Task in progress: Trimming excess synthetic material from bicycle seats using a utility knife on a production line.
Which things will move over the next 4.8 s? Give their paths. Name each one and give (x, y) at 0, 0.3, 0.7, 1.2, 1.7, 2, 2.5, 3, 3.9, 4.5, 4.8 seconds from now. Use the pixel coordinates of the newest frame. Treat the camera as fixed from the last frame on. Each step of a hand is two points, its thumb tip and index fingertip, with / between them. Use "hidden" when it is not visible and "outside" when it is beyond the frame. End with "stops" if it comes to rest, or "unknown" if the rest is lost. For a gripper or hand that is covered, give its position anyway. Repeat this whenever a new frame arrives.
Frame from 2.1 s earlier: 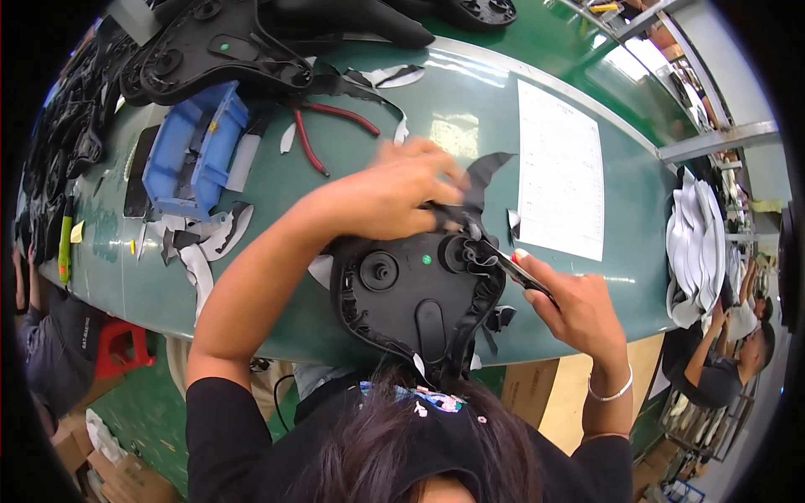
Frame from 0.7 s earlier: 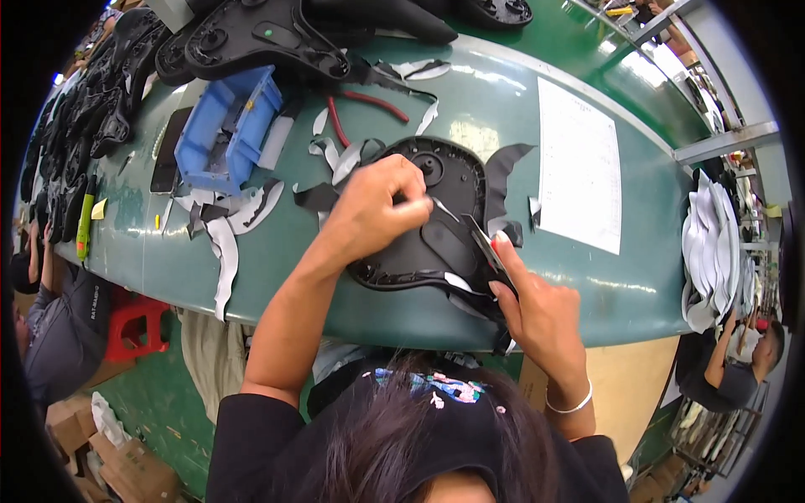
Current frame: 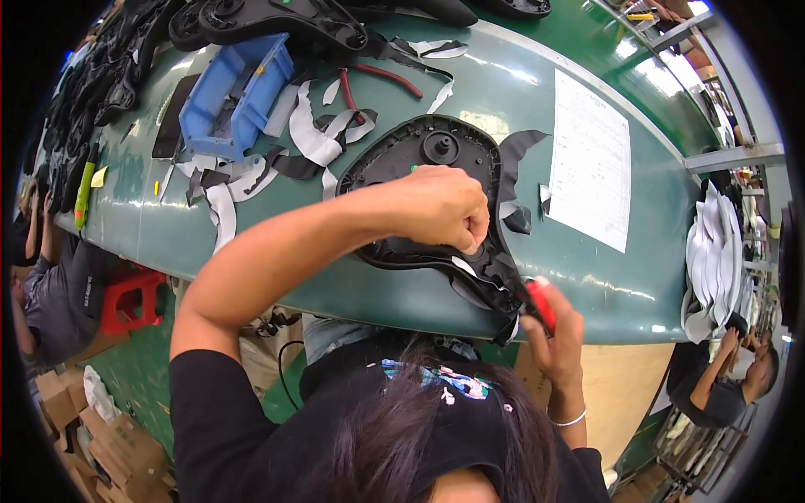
red utility knife: (538, 304) (564, 269) (535, 200) (591, 199) (568, 208) (573, 206) (563, 209) (558, 212) (557, 206) (309, 162) (334, 201)
red-handled pliers: (361, 82) (361, 82) (361, 82) (361, 82) (361, 82) (361, 82) (361, 82) (361, 82) (361, 82) (361, 82) (379, 95)
black bicycle seat: (277, 18) (277, 18) (277, 18) (277, 18) outside hidden hidden hidden hidden hidden hidden
black bicycle seat: (187, 28) (187, 28) (187, 28) (187, 28) (187, 28) (187, 28) outside outside hidden hidden hidden
left hand: (463, 251)/(462, 247) (467, 271)/(467, 264) (424, 145)/(405, 137) outside outside outside (207, 1)/(212, 22) outside outside (316, 128)/(346, 136) (350, 168)/(344, 175)
right hand: (525, 313)/(546, 276) (533, 285)/(559, 258) (502, 216)/(522, 199) (581, 194)/(590, 186) (560, 199)/(563, 195) (557, 195)/(560, 193) (555, 203)/(564, 194) (555, 209)/(563, 202) (540, 200)/(546, 200) (369, 103)/(380, 89) (390, 110)/(404, 97)

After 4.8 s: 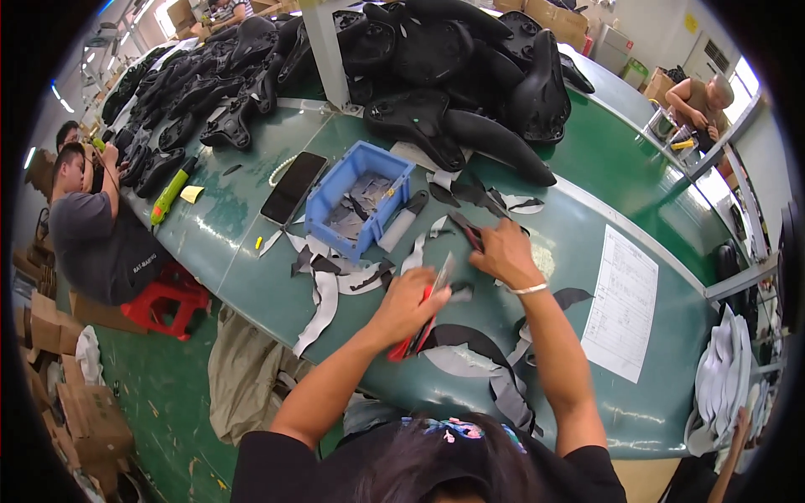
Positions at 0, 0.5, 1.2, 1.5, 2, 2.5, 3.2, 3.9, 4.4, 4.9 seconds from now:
red utility knife: (423, 314) (379, 350) (372, 345) (364, 345) (322, 311) (330, 315) (486, 331) (626, 323) (677, 272) (696, 240)
red-handled pliers: (470, 233) (451, 319) (414, 332) (410, 336) (363, 244) (553, 221) stops
black bicycle seat: (498, 143) (498, 143) (498, 143) (498, 143) (498, 143) (498, 143) (498, 143) (505, 141) (503, 127) (503, 127)
left hand: (444, 294)/(433, 295) (397, 340)/(396, 353) (387, 336)/(387, 351) (382, 335)/(380, 352) (338, 309)/(336, 314) (328, 335)/(318, 326) (480, 316)/(493, 293) (492, 121)/(488, 132) (622, 271)/(617, 264) (620, 286)/(619, 281)
right hand: (477, 247)/(488, 238) (448, 338)/(462, 329) (423, 356)/(433, 344) (423, 364)/(427, 359) (373, 238)/(364, 255) (569, 269)/(578, 251) (476, 338)/(472, 308) (629, 312)/(626, 312) (671, 263)/(673, 261) (699, 229)/(707, 238)

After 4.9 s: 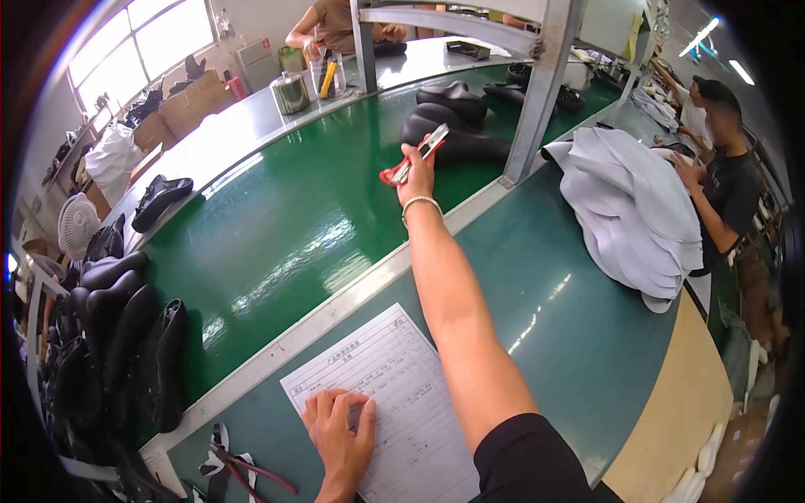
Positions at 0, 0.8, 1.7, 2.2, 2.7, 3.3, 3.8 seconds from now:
red utility knife: (416, 156) outside outside outside outside outside outside
black bicycle seat: (450, 136) outside outside outside outside outside outside
left hand: (371, 406)/(362, 406) outside/(254, 451) outside outside outside outside outside
right hand: (404, 145)/(428, 132) outside outside outside outside outside outside

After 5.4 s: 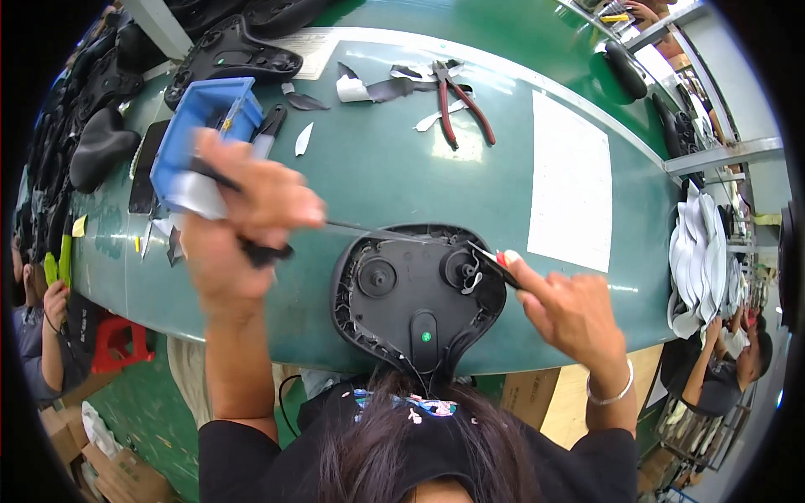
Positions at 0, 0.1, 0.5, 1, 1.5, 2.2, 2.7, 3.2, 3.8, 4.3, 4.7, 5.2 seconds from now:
red utility knife: (503, 269) (513, 285) (537, 267) (492, 329) (627, 211) (599, 94) (615, 88) (449, 323) (499, 264) (489, 217) (489, 211) (498, 264)
black bicycle seat: (419, 299) (419, 299) (430, 284) (437, 265) (404, 271) outside outside outside outside outside outside hidden
black bicycle seat: hidden hidden (611, 55) (611, 55) (611, 55) (611, 55) (584, 60) (491, 174) (416, 215) (388, 273) (404, 295) (425, 285)
black and white trim strip: (226, 201) (72, 248) (347, 176) stops
left hand: (173, 158)/(179, 201) (144, 151)/(147, 160) (388, 302)/(372, 261) (448, 301)/(380, 235) (378, 270)/(355, 211) (529, 154)/(524, 152) (519, 137)/(511, 137) (451, 116)/(454, 132) (412, 153)/(399, 153) (342, 246)/(325, 209) (458, 256)/(447, 241) (408, 210)/(402, 240)
right hand: (529, 299)/(512, 261) (534, 316)/(526, 278) (541, 286)/(534, 247) (480, 351)/(507, 309) (595, 209)/(613, 191) (614, 79)/(614, 78) (604, 72)/(610, 73) (479, 302)/(460, 282) (502, 294)/(506, 248) (483, 243)/(509, 196) (484, 246)/(497, 196) (518, 297)/(501, 257)

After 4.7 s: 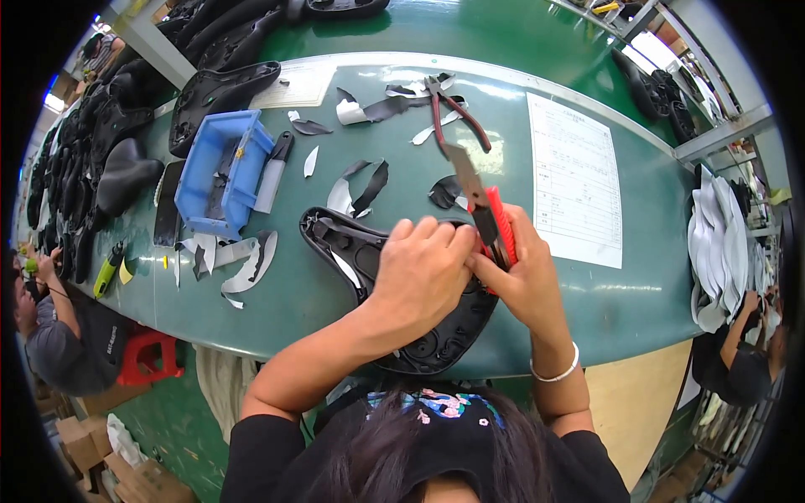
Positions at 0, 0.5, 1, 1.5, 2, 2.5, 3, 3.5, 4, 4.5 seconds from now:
red utility knife: (485, 216) (503, 267) (500, 262) (495, 295) (498, 257) (526, 233) (501, 306) (498, 322) (517, 321) (616, 114)
black bicycle seat: (409, 296) (425, 284) (418, 276) (418, 267) (420, 265) (440, 274) (406, 307) (406, 307) (416, 313) outside
black and white trim strip: hidden (432, 238) (448, 200) (362, 202) (368, 213) (372, 220) (254, 188) (360, 169) (400, 255) (473, 275)
left hand: (462, 260)/(450, 246) (409, 218)/(405, 245) (444, 191)/(435, 186) (335, 150)/(351, 201) (434, 240)/(436, 219) (370, 195)/(390, 214) (230, 127)/(237, 171) (324, 73)/(334, 96) (411, 272)/(400, 242) (447, 251)/(459, 232)
right hand: (483, 249)/(493, 202) (524, 300)/(503, 260) (516, 299)/(508, 258) (500, 329)/(507, 285) (514, 284)/(505, 245) (538, 256)/(516, 223) (524, 339)/(511, 295) (503, 355)/(510, 308) (513, 327)/(513, 308) (606, 104)/(610, 102)

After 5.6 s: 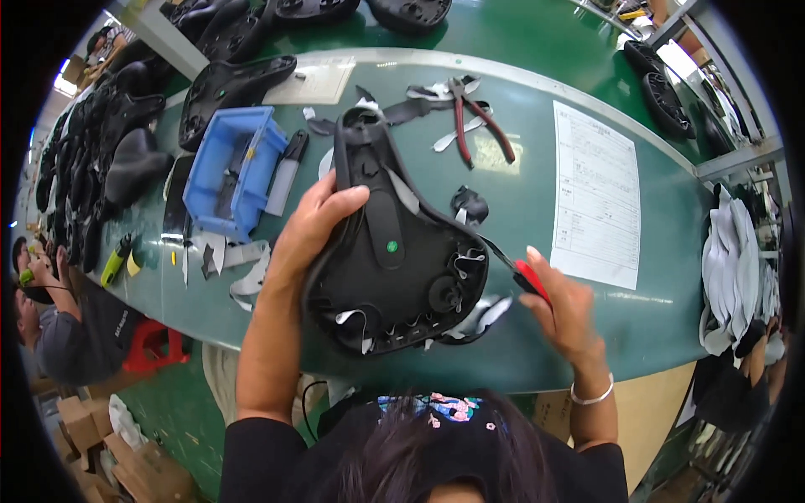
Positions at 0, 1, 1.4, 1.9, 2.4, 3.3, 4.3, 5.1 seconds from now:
red utility knife: (525, 277) (483, 232) (528, 284) (494, 346) (475, 305) (525, 292) (586, 267) (607, 87)
black bicycle seat: (392, 251) (410, 298) (411, 308) (406, 312) (399, 266) (430, 316) (411, 169) (404, 3)
black and white trim strip: hidden hidden (444, 287) (381, 255) (398, 152) (436, 265) (314, 262) (421, 284)
left hand: (361, 188)/(373, 175) (378, 265)/(353, 226) (455, 296)/(430, 293) (349, 208)/(349, 234) (435, 168)/(414, 180) (386, 218)/(391, 208) (352, 153)/(351, 156) (458, 191)/(451, 186)
right hand: (521, 296)/(541, 240) (469, 268)/(506, 204) (519, 308)/(555, 247) (499, 371)/(502, 331) (484, 330)/(493, 284) (544, 323)/(533, 279) (575, 271)/(582, 253) (599, 74)/(611, 79)

